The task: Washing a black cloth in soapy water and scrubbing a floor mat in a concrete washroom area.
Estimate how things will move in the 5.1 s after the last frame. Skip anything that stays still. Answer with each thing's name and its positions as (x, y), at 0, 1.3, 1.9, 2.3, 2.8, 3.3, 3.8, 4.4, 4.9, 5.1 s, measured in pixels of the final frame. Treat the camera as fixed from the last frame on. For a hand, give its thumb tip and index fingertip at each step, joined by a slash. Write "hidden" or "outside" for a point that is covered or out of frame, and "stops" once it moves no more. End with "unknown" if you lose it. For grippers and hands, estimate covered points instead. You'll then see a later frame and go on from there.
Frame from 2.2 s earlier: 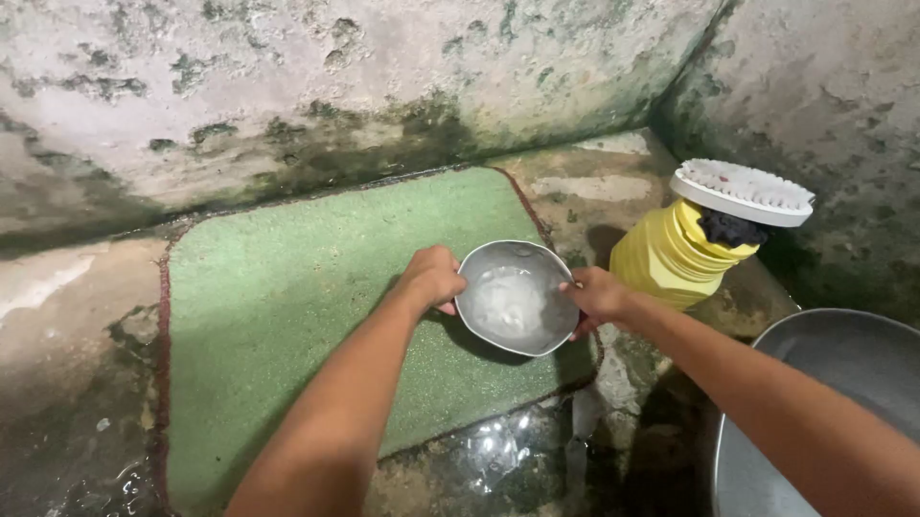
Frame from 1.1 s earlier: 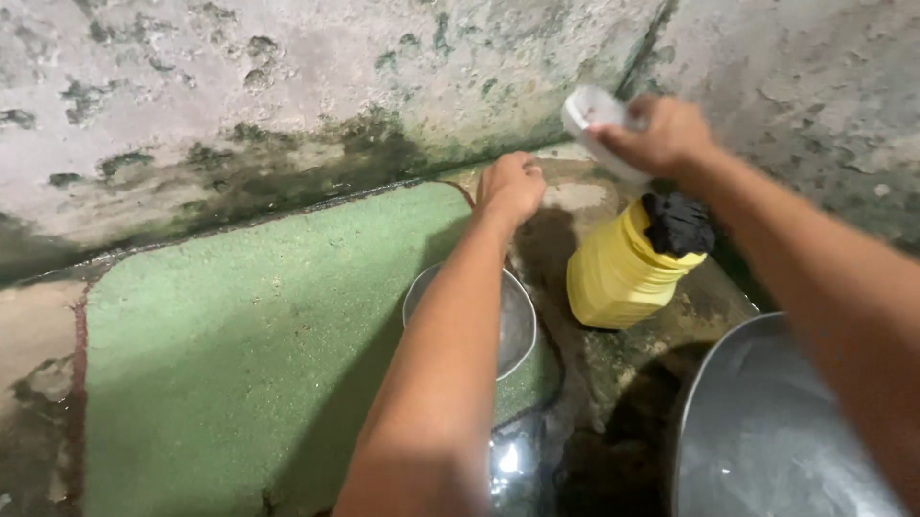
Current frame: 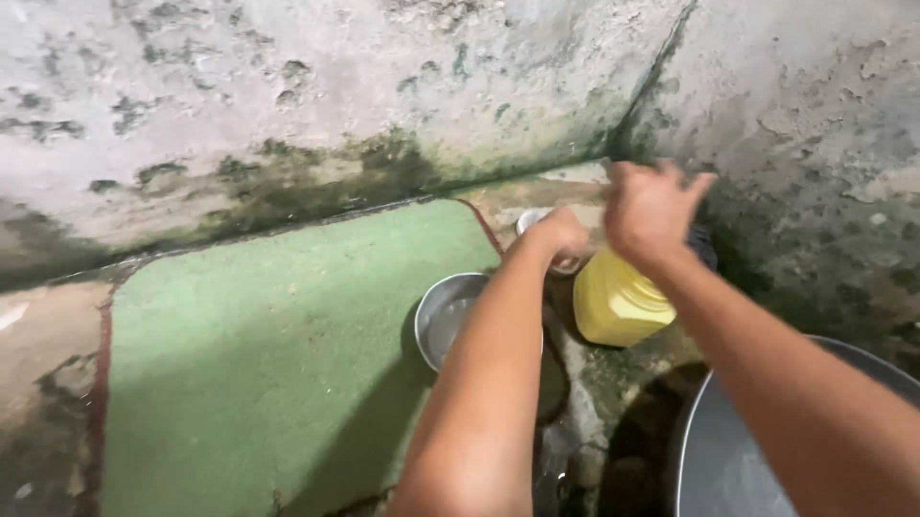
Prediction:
black cloth: (700, 247) (399, 287) (374, 315) stops
round yellow lid: hidden (514, 273) (522, 261) (519, 237) (586, 200) (625, 234) (604, 206) (606, 222) (566, 239) (534, 246)
yellow ribbed plastic jar: (625, 294) (625, 294) (625, 294) (625, 294) (625, 294) (655, 293) (644, 260) (649, 257) (639, 241) (618, 247)
left hand: (578, 244)/(571, 247) (405, 280)/(394, 274) (472, 256)/(473, 243) (506, 241)/(495, 226) (570, 186)/(581, 187) (626, 212)/(621, 207) (613, 187)/(601, 198) (618, 176)/(612, 204) (536, 198)/(573, 215) (507, 203)/(552, 218)
right hand: (620, 195)/(620, 175) (645, 214)/(649, 205) (545, 266)/(559, 259) (538, 232)/(540, 228) (636, 183)/(641, 184) (694, 325)/(713, 262) (676, 258)/(666, 237) (619, 288)/(686, 233) (633, 289)/(680, 210) (633, 304)/(655, 205)

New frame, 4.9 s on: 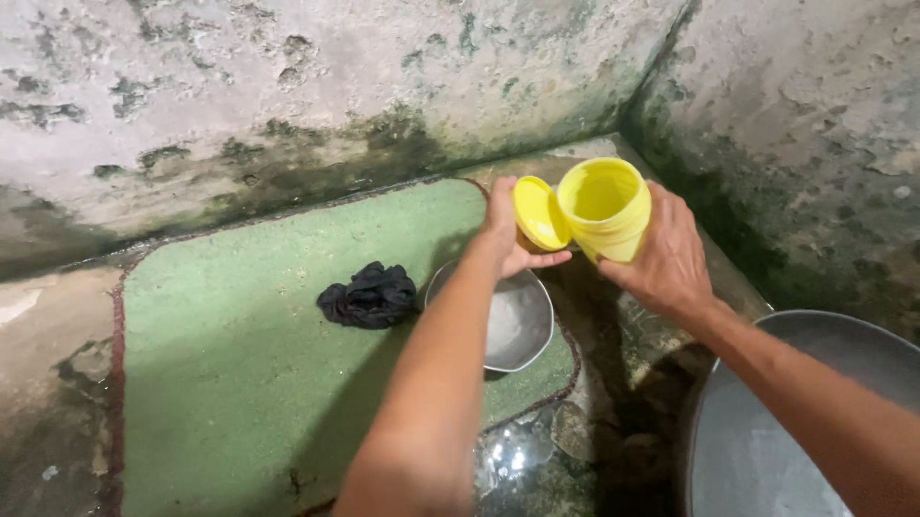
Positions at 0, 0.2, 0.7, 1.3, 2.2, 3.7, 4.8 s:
round yellow lid: (540, 213) (510, 219) (510, 233) (526, 249) (524, 249) (536, 248) (527, 246)
yellow ribbed plastic jar: (609, 213) (588, 218) (590, 213) (617, 191) (603, 173) (594, 164) (604, 176)
left hand: (512, 175)/(549, 192) (484, 179)/(528, 195) (483, 191)/(542, 214) (501, 198)/(567, 230) (495, 195)/(567, 226) (496, 189)/(575, 221) (497, 197)/(570, 228)
right hand: (605, 259)/(647, 181) (605, 273)/(623, 175) (610, 264)/(585, 168) (633, 252)/(577, 169) (624, 222)/(562, 170) (630, 206)/(558, 168) (622, 232)/(602, 133)

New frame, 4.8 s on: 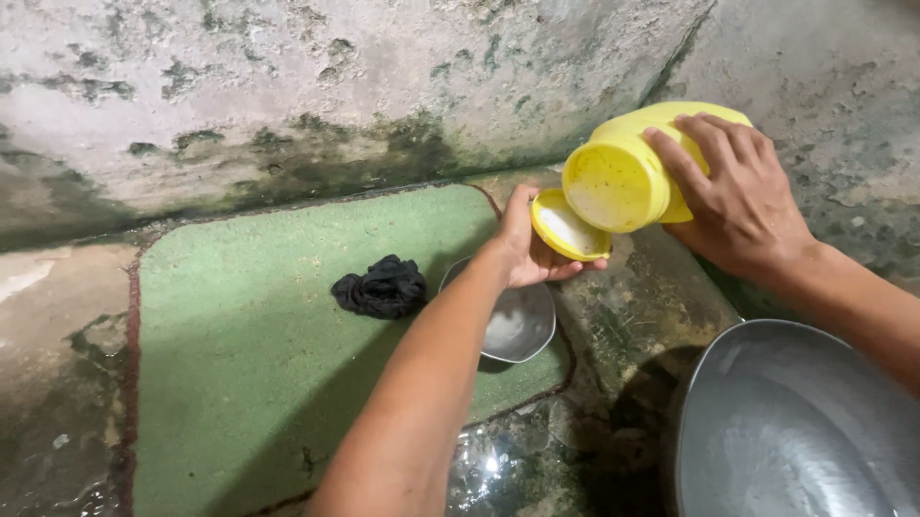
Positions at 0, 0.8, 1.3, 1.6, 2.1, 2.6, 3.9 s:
round yellow lid: (571, 225) (558, 214) (546, 218) (546, 222) (560, 219) (564, 205) (521, 239)
yellow ribbed plastic jar: (657, 165) (638, 201) (641, 230) (643, 234) (649, 247) (649, 255) (649, 255)
left hand: (537, 185)/(598, 218) (530, 176)/(580, 203) (522, 187)/(567, 209) (522, 192)/(565, 216) (535, 183)/(581, 212) (540, 166)/(584, 199) (486, 239)/(495, 238)
right hand: (654, 220)/(654, 131) (624, 226)/(682, 172) (629, 245)/(687, 214) (630, 249)/(692, 220) (631, 272)/(694, 246) (630, 286)/(645, 308) (555, 237)/(552, 240)

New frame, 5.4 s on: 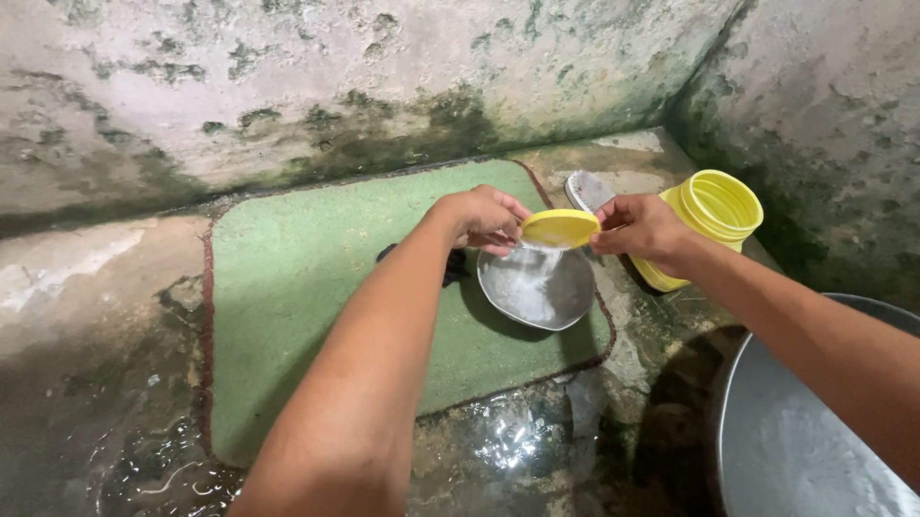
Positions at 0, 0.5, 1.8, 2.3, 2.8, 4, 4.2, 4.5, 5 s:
round yellow lid: (559, 228) (565, 229) (566, 249) (587, 236) (691, 170) (743, 195) (740, 196) (743, 194) (749, 196)
left hand: (517, 236)/(531, 222) (522, 237)/(534, 220) (521, 241)/(526, 222) (551, 224)/(539, 235) (677, 157)/(659, 163) (738, 188)/(717, 171) (734, 190)/(711, 174) (736, 200)/(706, 179) (737, 199)/(712, 184)
right hand: (595, 242)/(594, 228) (600, 244)/(601, 229) (610, 259)/(611, 249) (622, 243)/(636, 236) (728, 173)/(747, 167) (791, 190)/(792, 186) (769, 196)/(781, 198) (769, 198)/(770, 212) (761, 199)/(764, 221)

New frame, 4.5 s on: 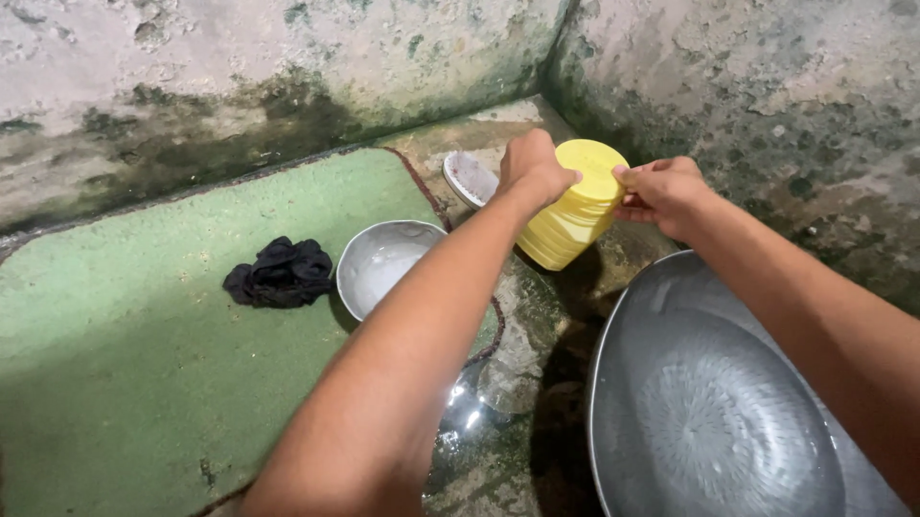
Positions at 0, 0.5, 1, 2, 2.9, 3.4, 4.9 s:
round yellow lid: (591, 168) (595, 170) (597, 172) (600, 171) (650, 164) stops
yellow ribbed plastic jar: (571, 217) (572, 219) (574, 218) (580, 217) (605, 198) (612, 203) (634, 207)
left hand: (579, 176)/(551, 156) (580, 174)/(558, 161) (582, 181)/(571, 170) (604, 168)/(597, 179) (656, 162)/(644, 169) (666, 150)/(623, 146) (649, 169)/(626, 141)
right hand: (617, 168)/(622, 182) (609, 171)/(618, 193) (614, 179)/(609, 191) (618, 178)/(612, 200) (682, 170)/(663, 187) (678, 167)/(674, 160) (698, 143)/(708, 144)

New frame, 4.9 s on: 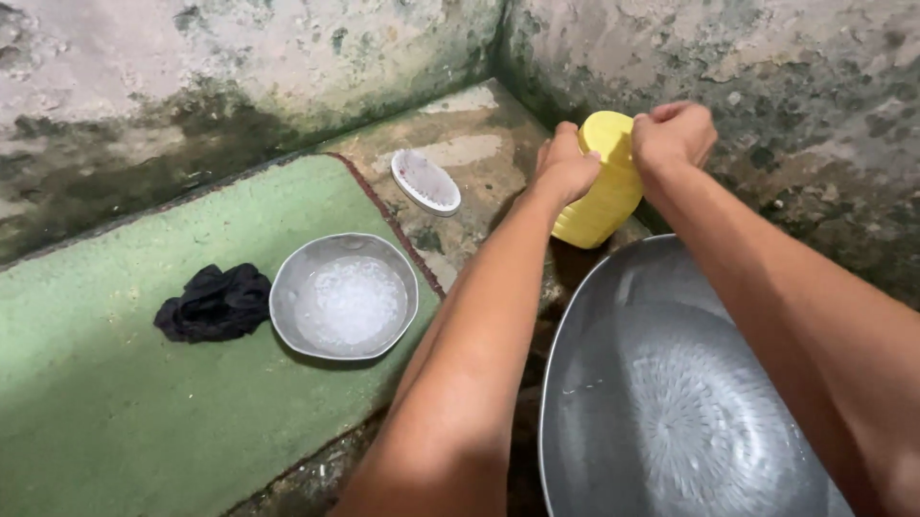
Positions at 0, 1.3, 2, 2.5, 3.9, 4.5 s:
left hand: (596, 155)/(569, 126) (278, 197)/(278, 180) (280, 290)/(291, 271) (281, 291)/(291, 277) (203, 172)/(252, 267) (265, 170)/(293, 272)
right hand: (643, 121)/(656, 120) (336, 183)/(335, 178) (360, 317)/(334, 306) (337, 326)/(326, 322) (264, 280)/(248, 273) (339, 238)/(338, 243)

